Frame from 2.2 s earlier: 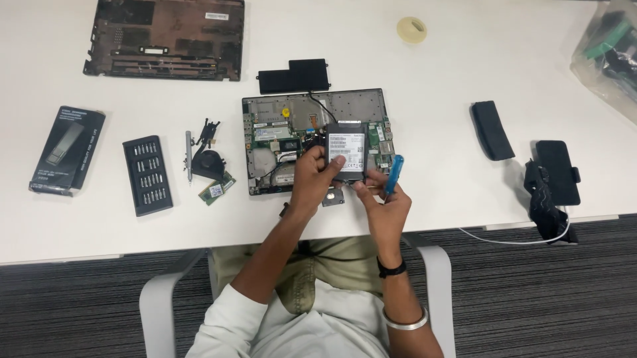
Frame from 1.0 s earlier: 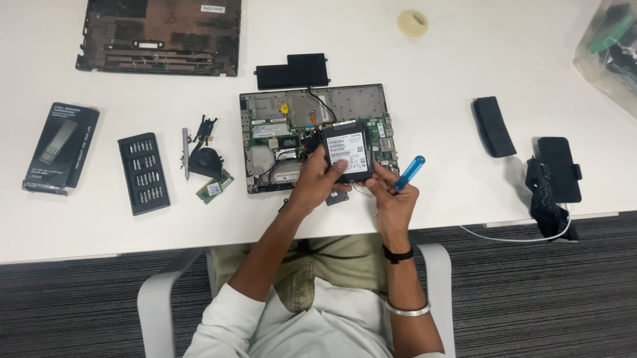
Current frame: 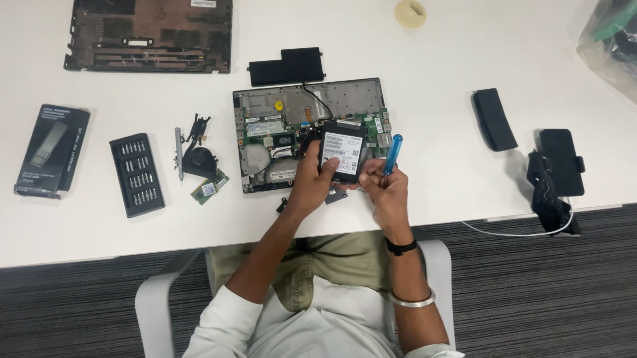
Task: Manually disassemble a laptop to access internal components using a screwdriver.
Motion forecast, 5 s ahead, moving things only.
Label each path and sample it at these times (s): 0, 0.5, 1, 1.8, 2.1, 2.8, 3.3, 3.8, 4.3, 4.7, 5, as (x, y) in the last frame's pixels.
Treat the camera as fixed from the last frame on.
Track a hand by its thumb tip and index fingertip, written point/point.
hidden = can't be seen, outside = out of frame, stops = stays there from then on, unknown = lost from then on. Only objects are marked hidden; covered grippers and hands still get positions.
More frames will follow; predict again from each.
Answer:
2.5-inch drive with white label: (342, 152) (340, 153) (342, 153) (344, 157) (345, 157) (348, 158) (340, 160) (335, 157) (343, 161) (355, 115) (399, 61)
blue-handled screwdriver: (391, 163) (393, 166) (389, 158) (388, 168) (404, 159) (385, 124) (381, 119) (384, 110) (393, 123) (396, 125) (455, 68)
left hand: (338, 156)/(337, 145) (336, 156)/(335, 146) (336, 157)/(337, 147) (342, 163)/(335, 148) (339, 161)/(337, 148) (335, 158)/(345, 145) (321, 149)/(347, 158) (314, 148)/(350, 153) (323, 148)/(359, 156) (333, 109)/(365, 115) (342, 86)/(357, 94)
right hand: (361, 174)/(364, 167) (360, 174)/(365, 157) (357, 168)/(360, 155) (361, 157)/(366, 143) (370, 150)/(369, 141) (368, 134)/(350, 126) (354, 129)/(348, 138) (375, 122)/(360, 138) (356, 146)/(360, 139) (369, 144)/(378, 111) (419, 72)/(426, 67)

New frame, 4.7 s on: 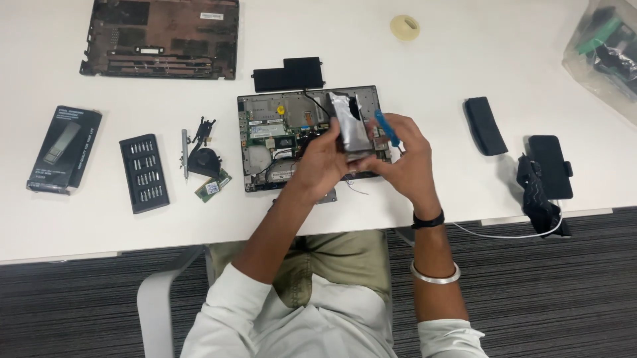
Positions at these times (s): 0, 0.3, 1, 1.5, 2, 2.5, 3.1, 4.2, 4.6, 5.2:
2.5-inch drive with white label: (351, 123) (391, 78) (386, 84) stops
blue-handled screwdriver: (389, 132) (440, 84) (416, 100) (401, 131) (387, 144) (372, 158) (392, 148) (409, 142) (399, 144) (402, 142)
left hand: (331, 120)/(360, 125) (339, 99)/(353, 107) (237, 122)/(230, 114) (255, 125)/(239, 110) (327, 166)/(321, 145) (315, 155)/(319, 152) (341, 158)/(341, 149) (363, 180)/(350, 162) (352, 168)/(351, 167) (345, 182)/(341, 181)
right hand: (365, 150)/(372, 120) (408, 88)/(415, 84) (398, 107)/(404, 112) (386, 138)/(390, 139) (462, 129)/(427, 131) (367, 140)/(364, 129) (376, 137)/(374, 135) (403, 126)/(395, 132) (382, 138)/(385, 132) (387, 136)/(387, 134)

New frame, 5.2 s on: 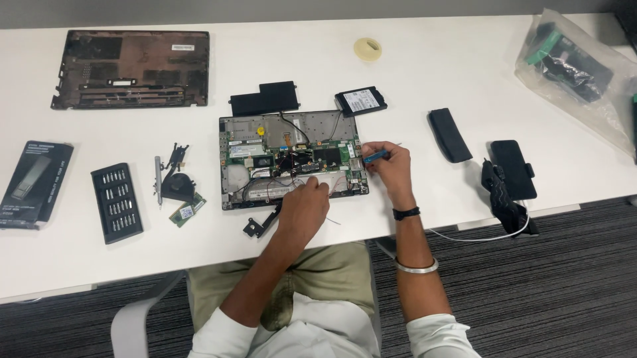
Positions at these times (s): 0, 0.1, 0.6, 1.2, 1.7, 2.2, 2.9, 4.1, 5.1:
blue-handled screwdriver: (378, 155) (381, 154) (381, 153) (381, 152) (381, 153) (384, 153) (379, 153) (386, 155) (340, 191)
left hand: (326, 196)/(322, 196) (335, 192)/(324, 187) (329, 182)/(318, 142) (265, 164)/(264, 163) (254, 164)/(251, 155) (238, 165)/(243, 153) (245, 168)/(240, 142) (295, 180)/(287, 145) (312, 176)/(313, 163)
right hand: (363, 150)/(363, 149) (368, 151)/(366, 145) (373, 153)/(366, 147) (369, 146)/(365, 147) (368, 156)/(368, 148) (372, 150)/(370, 150) (369, 149)/(369, 147) (376, 153)/(376, 147) (331, 190)/(330, 186)

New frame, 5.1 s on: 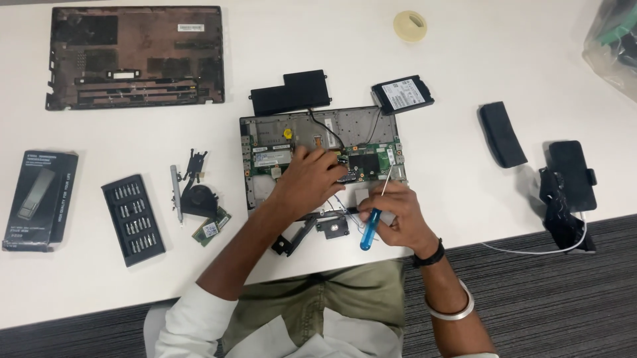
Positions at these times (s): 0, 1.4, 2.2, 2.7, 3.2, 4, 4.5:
blue-handled screwdriver: (374, 217) (403, 199) (392, 225) (408, 210) (395, 215) (399, 208) (396, 197)
left hand: (340, 191)/(341, 175) (327, 194)/(335, 190) (337, 191)/(331, 188) (332, 190)/(340, 181) (335, 185)/(331, 183) (333, 178)/(329, 176) (339, 167)/(332, 165)
right hand: (364, 215)/(363, 211) (387, 195)/(385, 200) (371, 209)/(375, 212) (389, 200)/(386, 203) (379, 205)/(377, 206) (382, 197)/(382, 198) (378, 192)/(375, 189)

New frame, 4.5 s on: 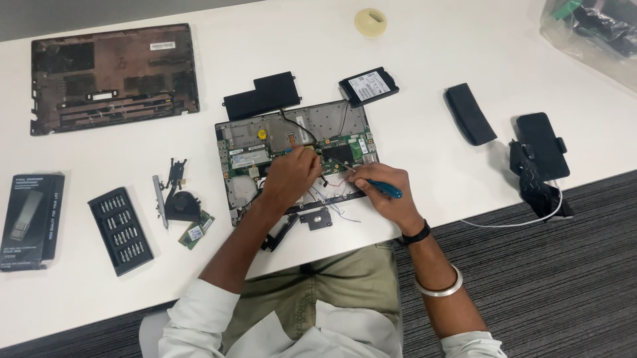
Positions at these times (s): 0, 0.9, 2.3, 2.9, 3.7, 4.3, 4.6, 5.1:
blue-handled screwdriver: (373, 183) (363, 198) (388, 173) (419, 166) (426, 164) (389, 182) (389, 168) (378, 161)
small black ribbon cable: hidden hidden (243, 160) (99, 181) (113, 163) (124, 149) stops
left hand: (319, 160)/(312, 159) (292, 180)/(288, 181) (238, 163)/(243, 164) (89, 192)/(92, 189) (149, 154)/(140, 143) (303, 178)/(296, 164) (310, 176)/(307, 155) (315, 155)/(319, 151)
right hand: (355, 179)/(353, 177) (344, 198)/(341, 195) (380, 166)/(365, 181) (415, 151)/(393, 164) (431, 150)/(406, 163) (385, 172)/(365, 180) (382, 158)/(365, 165) (371, 151)/(354, 158)

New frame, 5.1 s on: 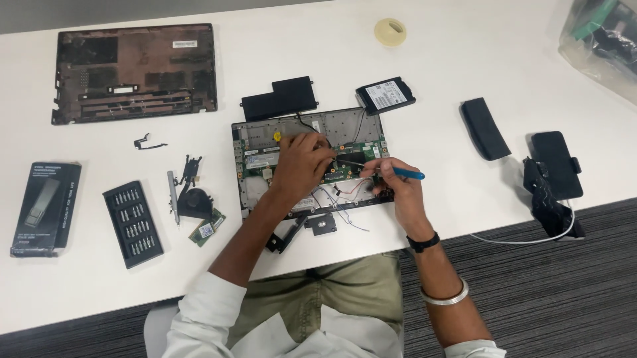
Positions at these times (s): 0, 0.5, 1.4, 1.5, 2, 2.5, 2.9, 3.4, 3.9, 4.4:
blue-handled screwdriver: (392, 170) (394, 175) (414, 165) (411, 166) (399, 167) (410, 166) (430, 161) (431, 167) (415, 170) (379, 158)
black plastic insulating sheet: (316, 171) (316, 175) (314, 177) (312, 179) (294, 175) (257, 177) (113, 148) (132, 149) stops
small black speaker module: (320, 224) (320, 224) (320, 224) (320, 224) (314, 218) (319, 219) (319, 219) (319, 219) (319, 219) (322, 198)
left hand: (329, 161)/(333, 158) (312, 163)/(315, 163) (310, 166)/(315, 169) (307, 172)/(314, 175) (291, 156)/(295, 162) (234, 157)/(235, 155) (104, 134)/(102, 131) (120, 144)/(110, 132) (313, 181)/(299, 177) (298, 170)/(299, 161)
right hand: (385, 159)/(368, 166) (389, 165)/(370, 169) (417, 166)/(394, 178) (421, 165)/(396, 179) (407, 164)/(385, 178) (404, 172)/(387, 181) (423, 163)/(405, 176) (435, 159)/(412, 173) (436, 164)/(406, 183) (368, 162)/(364, 162)

